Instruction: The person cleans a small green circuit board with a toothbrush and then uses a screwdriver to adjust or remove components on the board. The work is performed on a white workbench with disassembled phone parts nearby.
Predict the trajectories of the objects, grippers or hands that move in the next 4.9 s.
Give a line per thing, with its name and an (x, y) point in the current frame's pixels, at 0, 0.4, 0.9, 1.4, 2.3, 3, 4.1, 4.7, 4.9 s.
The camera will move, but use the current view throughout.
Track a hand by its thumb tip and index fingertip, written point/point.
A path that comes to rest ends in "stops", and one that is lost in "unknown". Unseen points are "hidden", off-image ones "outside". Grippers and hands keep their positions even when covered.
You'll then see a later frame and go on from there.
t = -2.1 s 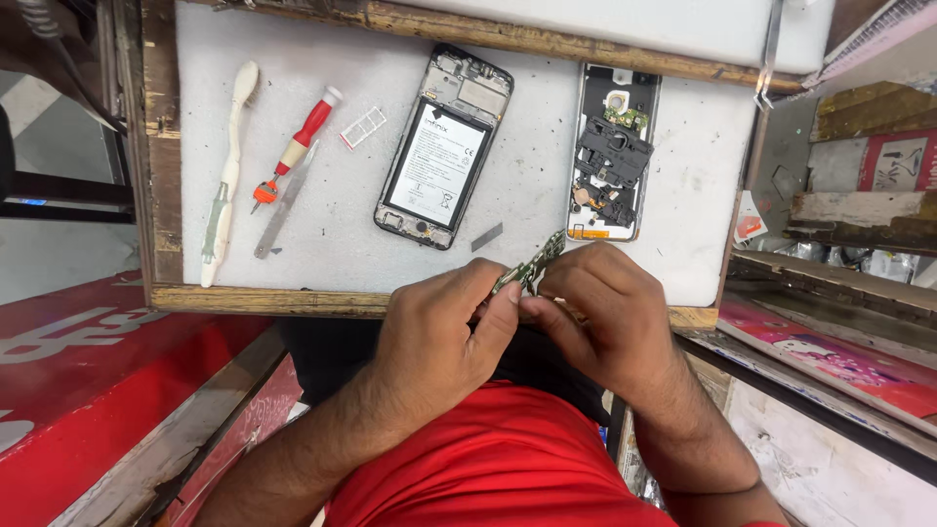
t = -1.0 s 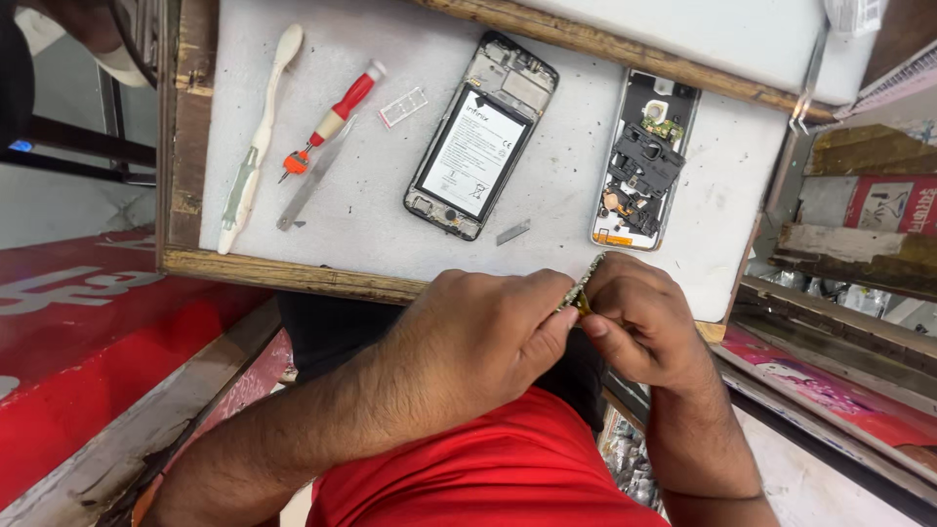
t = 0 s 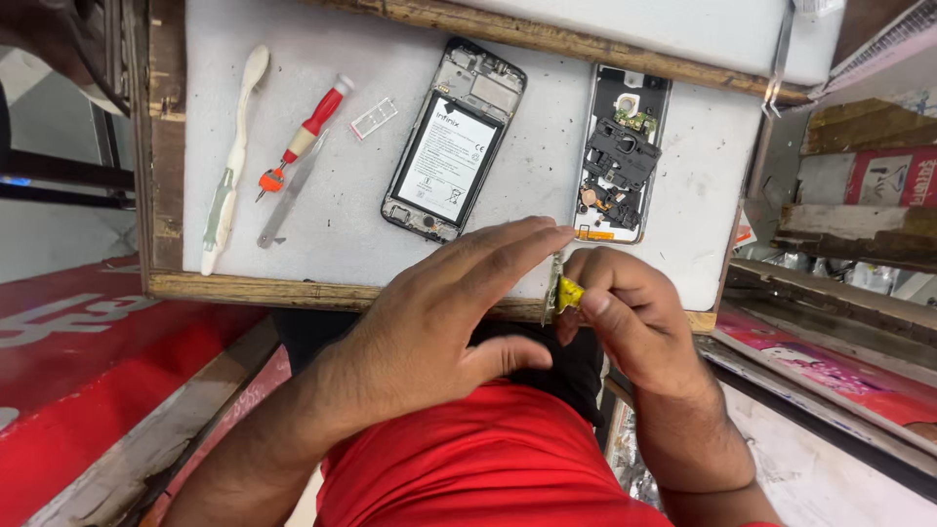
small green circuit board: (553, 287) (534, 295) (541, 272) (540, 272) (546, 268) (516, 256) (554, 263) (561, 259) (569, 263)
piece of yellow tape: (570, 294) (545, 308) (546, 287) (540, 287) hidden (550, 254) hidden hidden hidden
left hand: (547, 359)/(561, 230) (524, 327)/(551, 248) (535, 332)/(532, 234) (526, 300)/(539, 253) (513, 285)/(522, 234) (519, 272)/(542, 262) (544, 282)/(549, 260) (556, 287)/(556, 272) (546, 274)/(554, 267)
right hand: (592, 297)/(588, 317) (574, 316)/(571, 336) (556, 303)/(568, 304) (533, 304)/(557, 310) (541, 288)/(550, 270) (545, 268)/(555, 256) (578, 279)/(580, 272) (581, 271)/(562, 247) (579, 267)/(556, 249)

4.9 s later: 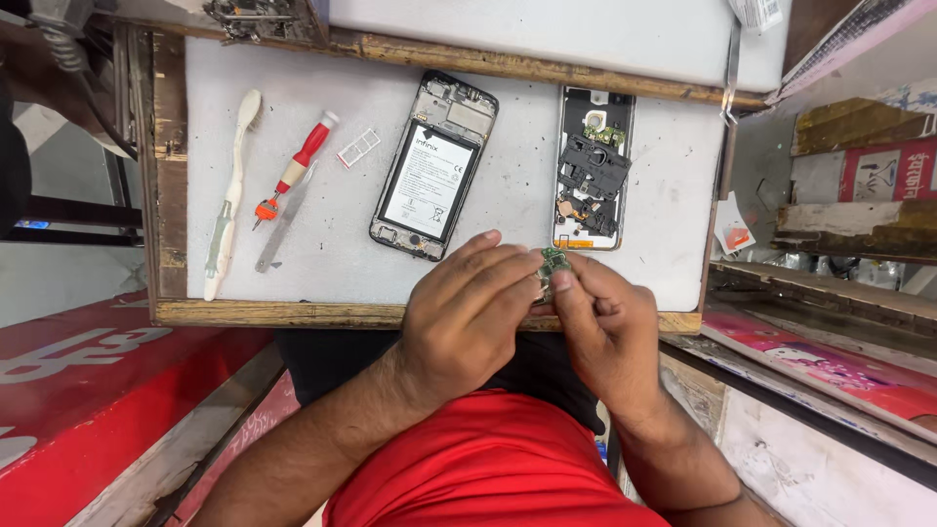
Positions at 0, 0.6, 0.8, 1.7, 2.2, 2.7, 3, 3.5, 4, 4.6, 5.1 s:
small green circuit board: (548, 269) (557, 278) (541, 271) (509, 253) (529, 247) (533, 257) (537, 256) (539, 257) (542, 267) (545, 268) (550, 264)
piece of yellow tape: hidden (463, 235) (462, 230) (541, 301) stops
left hand: (524, 281)/(531, 274) (458, 244)/(464, 223) (459, 229)/(469, 211) unknown
right hand: (559, 273)/(537, 257) (600, 262)/(569, 249) (584, 252)/(552, 244) (547, 249)/(529, 211) (570, 254)/(556, 207) (564, 265)/(558, 222) (563, 266)/(565, 223) (564, 266)/(568, 225) (568, 286)/(576, 254) (571, 289)/(583, 260) (575, 283)/(585, 249)

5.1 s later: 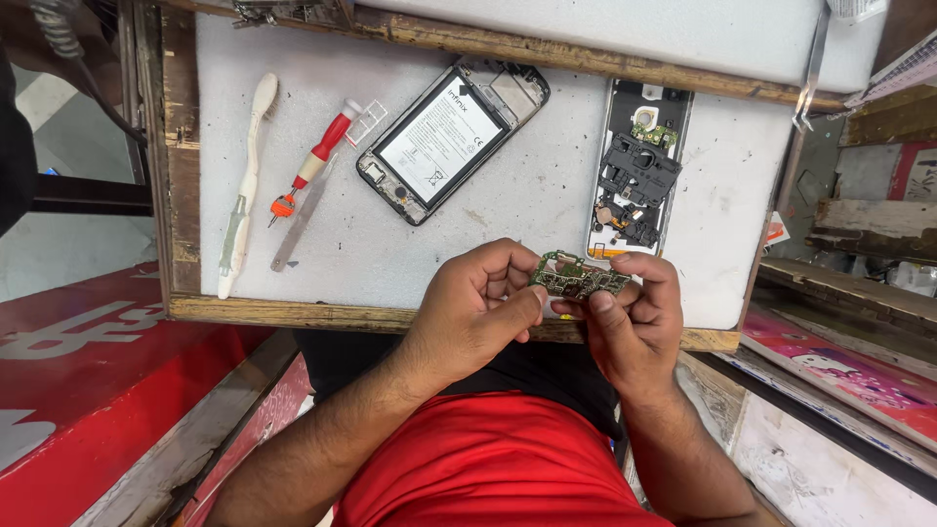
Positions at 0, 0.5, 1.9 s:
small green circuit board: (580, 277) (578, 271) (578, 246)
left hand: (540, 294)/(546, 280) (536, 294)/(545, 269) (416, 223)/(417, 200)
right hand: (604, 297)/(618, 262) (605, 293)/(620, 258) (620, 245)/(594, 190)

